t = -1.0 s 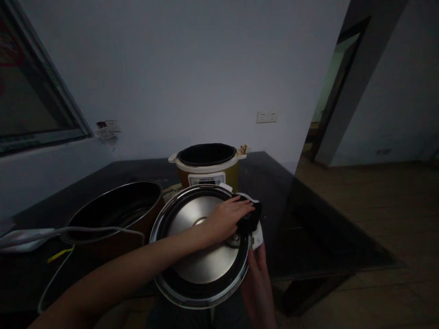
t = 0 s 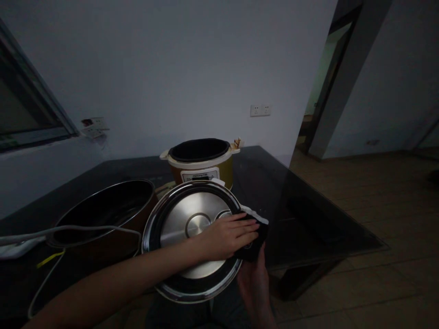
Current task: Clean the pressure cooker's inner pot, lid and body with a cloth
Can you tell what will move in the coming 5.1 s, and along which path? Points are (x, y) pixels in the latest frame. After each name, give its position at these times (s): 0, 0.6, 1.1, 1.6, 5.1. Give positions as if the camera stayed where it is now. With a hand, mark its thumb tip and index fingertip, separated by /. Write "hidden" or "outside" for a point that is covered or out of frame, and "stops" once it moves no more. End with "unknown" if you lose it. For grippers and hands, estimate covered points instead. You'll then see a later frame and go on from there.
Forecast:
pressure cooker lid: (195, 238) (195, 238) (198, 237) (200, 238) (222, 258)
black cleaning cloth: (252, 234) (251, 230) (238, 275) (147, 279) hidden
left hand: (243, 245)/(258, 239) (244, 238)/(256, 231) (232, 290)/(247, 275) (142, 282)/(157, 252) unknown

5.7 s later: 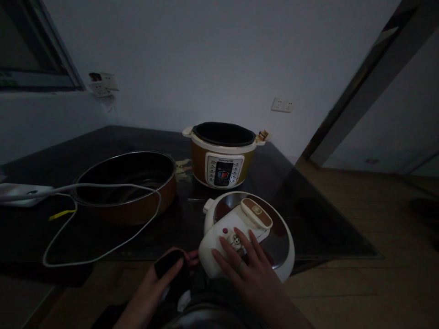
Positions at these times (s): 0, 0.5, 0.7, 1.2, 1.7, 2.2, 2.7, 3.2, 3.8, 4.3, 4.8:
pressure cooker lid: (248, 236) (248, 233) (248, 231) (244, 228) stops
black cleaning cloth: (176, 275) (192, 249) (198, 239) (228, 249) (313, 213) (270, 210) (273, 205) (252, 188) (278, 228) (267, 209) (275, 226)
left hand: (187, 256)/(186, 255) (181, 230)/(188, 225) (186, 222)/(198, 212) (216, 241)/(234, 232) (220, 227)/(225, 215) (220, 227)/(227, 219) (218, 251)/(213, 219) (215, 248)/(216, 221) (215, 248)/(214, 220) (218, 248)/(213, 219) (219, 247)/(213, 218)
right hand: (232, 265)/(212, 252) (224, 261)/(208, 249) (214, 274)/(207, 246) (234, 257)/(236, 238) (311, 216)/(315, 203) (267, 217)/(262, 203) (269, 203)/(264, 196) (252, 189)/(243, 185) (273, 233)/(271, 216) (261, 215)/(251, 198) (270, 234)/(262, 213)

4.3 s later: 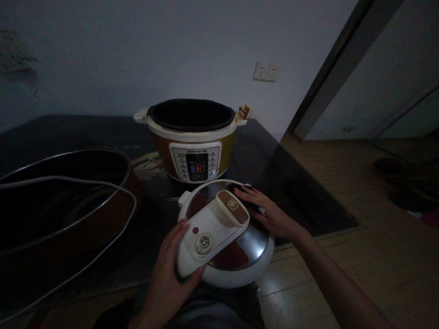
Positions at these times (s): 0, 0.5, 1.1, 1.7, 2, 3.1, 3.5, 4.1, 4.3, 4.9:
black cleaning cloth: (252, 203) (261, 221) (248, 202) (261, 201) (263, 197) (234, 280) (209, 299) (266, 266) (274, 234) (246, 288)
left hand: (198, 258)/(188, 227) (198, 258)/(187, 226) (198, 257)/(187, 227) (198, 257)/(187, 226) (199, 257)/(188, 228) (190, 262)/(188, 227) (190, 258)/(187, 226) (192, 257)/(187, 224) (192, 256)/(187, 224) (177, 252)/(187, 227)
right hand: (246, 210)/(234, 192) (257, 230)/(247, 208) (242, 208)/(230, 197) (260, 206)/(251, 193) (261, 199)/(251, 189) (217, 315)/(211, 278) (202, 315)/(187, 294) (257, 283)/(260, 264) (268, 241)/(274, 219) (222, 298)/(241, 280)

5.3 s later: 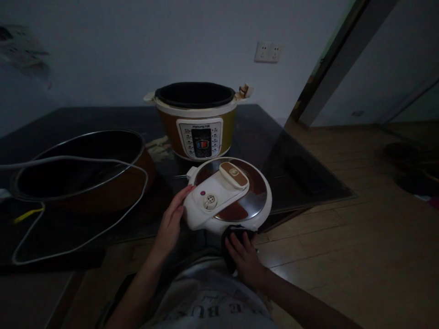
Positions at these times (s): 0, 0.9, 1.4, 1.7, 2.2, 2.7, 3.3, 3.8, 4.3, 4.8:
black cleaning cloth: (237, 245) (183, 206) (187, 217) (180, 202) (248, 223) (267, 182) (230, 205) (198, 198) (215, 220) (213, 193)
left hand: (185, 202)/(191, 187) (168, 196)/(176, 184) (171, 197)/(181, 189) (164, 199)/(172, 188) (189, 230)/(191, 209) stops
right hand: (223, 264)/(221, 241) (175, 228)/(173, 213) (186, 235)/(179, 219) (173, 219)/(173, 202) (241, 238)/(237, 217) (263, 183)/(260, 172) (226, 223)/(221, 196) (194, 209)/(186, 194) (222, 236)/(203, 220) (209, 203)/(199, 187)

